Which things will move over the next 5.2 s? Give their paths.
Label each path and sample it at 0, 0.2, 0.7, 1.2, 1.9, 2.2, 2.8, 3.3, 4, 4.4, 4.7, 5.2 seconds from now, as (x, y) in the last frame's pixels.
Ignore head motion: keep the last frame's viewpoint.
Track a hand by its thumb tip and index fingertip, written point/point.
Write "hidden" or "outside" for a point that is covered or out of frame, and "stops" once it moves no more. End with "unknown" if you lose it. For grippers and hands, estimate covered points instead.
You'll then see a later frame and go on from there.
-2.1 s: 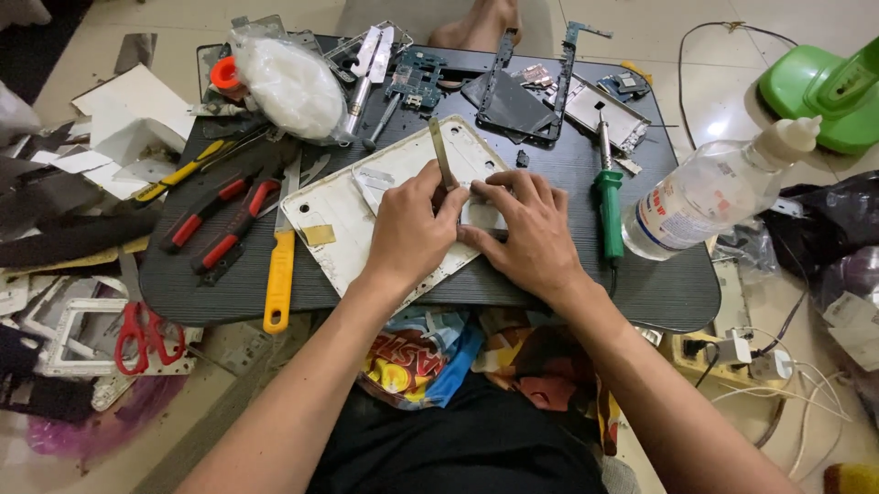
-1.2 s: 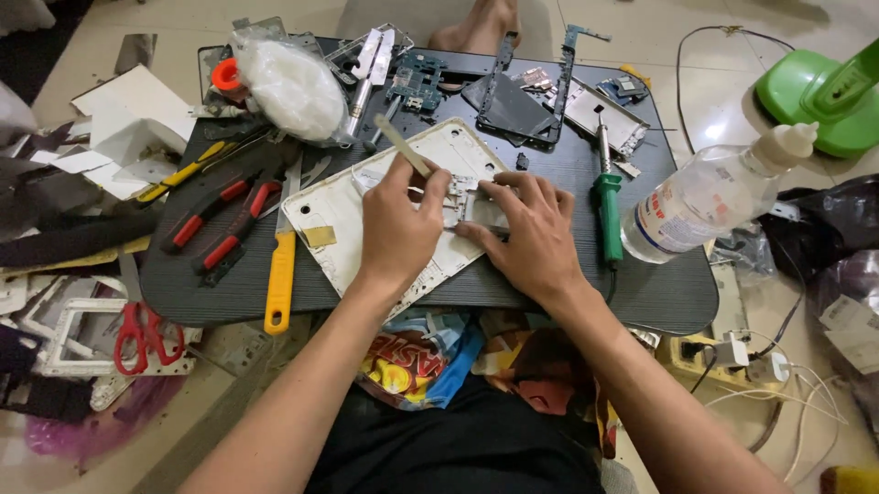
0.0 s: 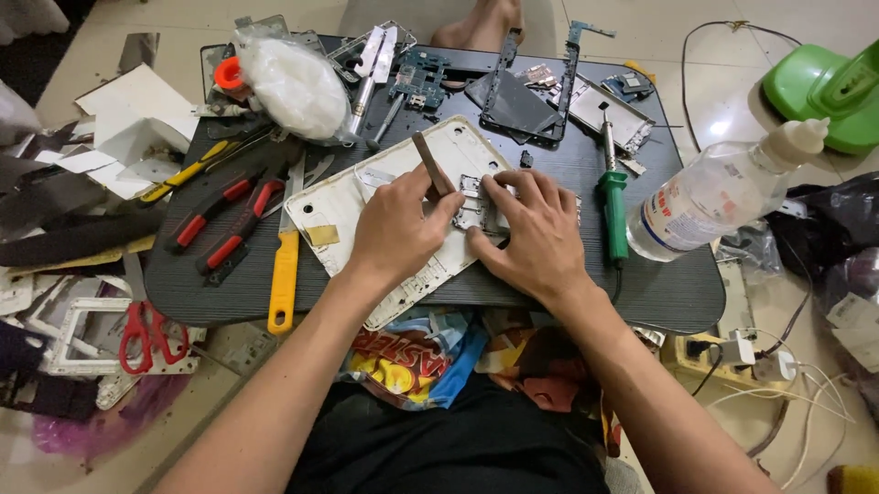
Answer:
metal tweezers: (434, 167) (437, 167) (432, 164) (439, 169) (444, 170) (437, 168) (449, 175) (446, 172) (440, 170) (443, 173) (442, 172) (393, 166)
silver phone midframe: (516, 207) (516, 207) (513, 207) (515, 206) (514, 206) (515, 207) (517, 206) (517, 207) (518, 207) (517, 207) (517, 207) (501, 185)
left hand: (460, 196)/(452, 203) (458, 204)/(450, 209) (458, 192)/(450, 206) (460, 197)/(449, 206) (463, 201)/(451, 207) (461, 195)/(448, 205) (467, 202)/(453, 208) (464, 199)/(452, 211) (463, 197)/(450, 207) (466, 198)/(453, 209) (465, 197)/(452, 206) (445, 173)/(431, 174)
right hand: (474, 232)/(486, 179) (473, 231)/(484, 181) (471, 230)/(481, 181) (471, 228)/(482, 178) (473, 228)/(482, 180) (472, 228)/(482, 180) (472, 227)/(483, 179) (473, 227)/(485, 180) (473, 228)/(485, 179) (474, 228)/(484, 181) (472, 227)/(484, 180) (479, 187)/(490, 176)

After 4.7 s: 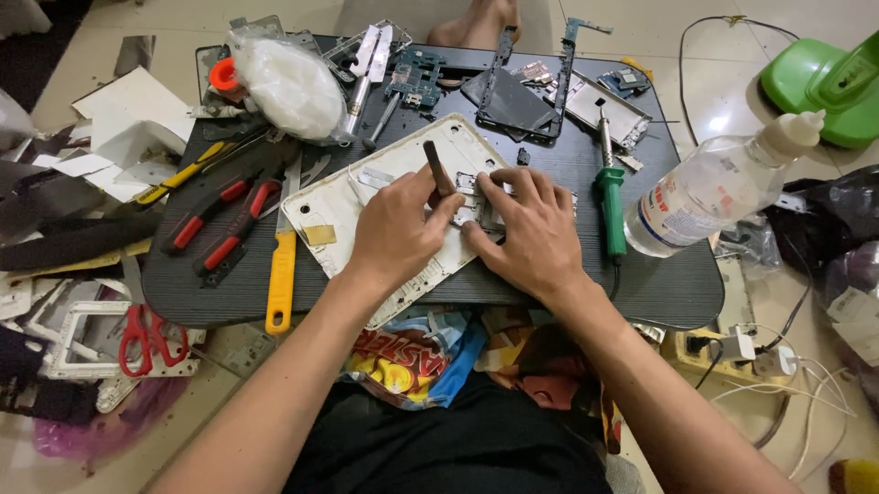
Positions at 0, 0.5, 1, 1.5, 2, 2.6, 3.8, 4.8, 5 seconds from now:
metal tweezers: (438, 170) (388, 166) (392, 174) (392, 176) (395, 178) (395, 181) (406, 189) (376, 162) (374, 164)
silver phone midframe: (514, 204) (497, 183) (496, 181) (496, 180) (496, 181) (490, 183) stops
left hand: (461, 195)/(448, 205) (441, 172)/(427, 173) (448, 173)/(431, 174) (453, 176)/(434, 177) (453, 176)/(437, 178) (436, 173)/(427, 181) (441, 179)/(432, 183) (433, 165)/(424, 169) (429, 164)/(421, 169)
right hand: (469, 225)/(481, 179) (475, 185)/(486, 174) (469, 183)/(479, 176) (473, 182)/(480, 177) (471, 184)/(479, 177) (472, 183)/(478, 177) (475, 185)/(478, 180) stops

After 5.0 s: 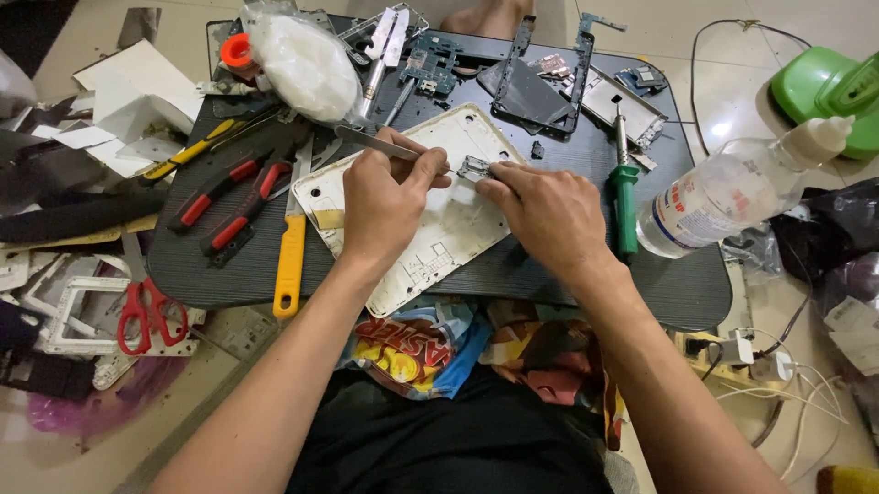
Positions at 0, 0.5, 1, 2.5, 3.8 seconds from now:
metal tweezers: (389, 148) (389, 147) (389, 147) (422, 168) (432, 153)
silver phone midframe: (501, 178) (501, 179) (501, 178) (506, 176) (514, 203)
left hand: (446, 152)/(436, 156) (450, 153)/(439, 159) (451, 153)/(440, 156) (462, 167)/(452, 172) (462, 174)/(454, 178)
right hand: (487, 182)/(490, 168) (486, 180)/(492, 170) (483, 182)/(490, 169) (480, 183)/(487, 171) (476, 218)/(490, 183)

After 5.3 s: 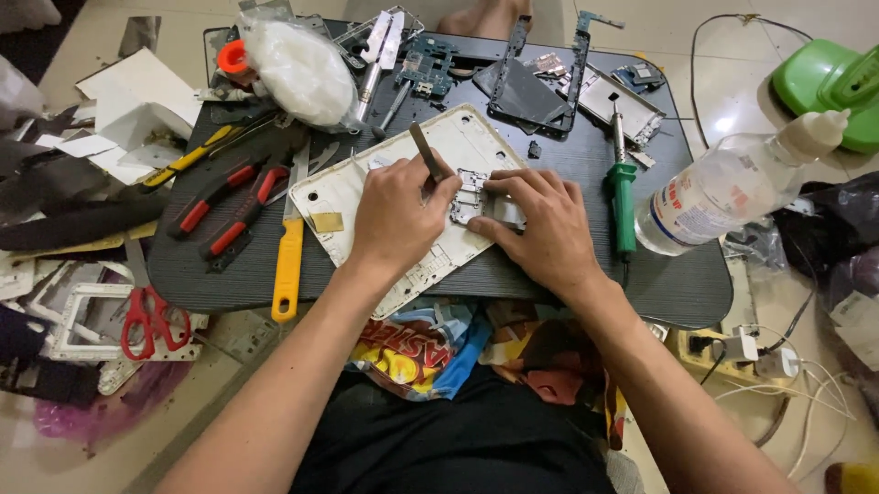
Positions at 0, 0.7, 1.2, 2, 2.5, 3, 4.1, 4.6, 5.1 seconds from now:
silver phone midframe: (508, 204) (507, 204) (507, 204) (504, 207) (504, 207) (504, 207) (507, 205) (520, 191) (516, 191)
left hand: (456, 175)/(452, 185) (461, 176)/(453, 187) (461, 175)/(453, 188) (458, 178)/(450, 191) (463, 176)/(452, 191) (461, 174)/(451, 189) (457, 176)/(447, 188) (473, 187)/(454, 195) (468, 187)/(456, 192)
right hand: (468, 222)/(484, 187) (469, 222)/(483, 187) (469, 222)/(482, 186) (466, 224)/(479, 189) (466, 225)/(479, 189) (466, 223)/(480, 189) (471, 223)/(481, 188) (471, 232)/(476, 179) (473, 227)/(468, 180)

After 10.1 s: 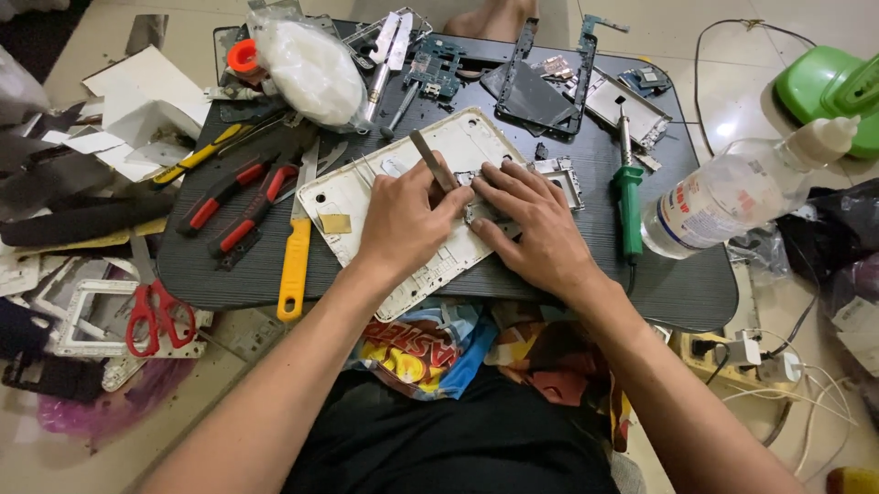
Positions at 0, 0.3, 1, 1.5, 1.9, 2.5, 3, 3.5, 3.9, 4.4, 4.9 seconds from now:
metal tweezers: (431, 162) (432, 163) (405, 156) (429, 169) (433, 171) (445, 178) (450, 174) (430, 161) (419, 190) (443, 186) (421, 167)
left hand: (474, 188)/(457, 199) (474, 186)/(455, 198) (458, 174)/(440, 176) (473, 189)/(459, 197) (473, 188)/(462, 198) (474, 186)/(461, 200) (475, 187)/(463, 201) (486, 177)/(410, 125) (372, 200)/(358, 168) (430, 206)/(422, 192) (440, 219)/(439, 229)
right hand: (476, 226)/(472, 180) (477, 226)/(472, 180) (479, 233)/(500, 149) (477, 229)/(503, 154) (479, 227)/(502, 156) (476, 229)/(496, 164) stops

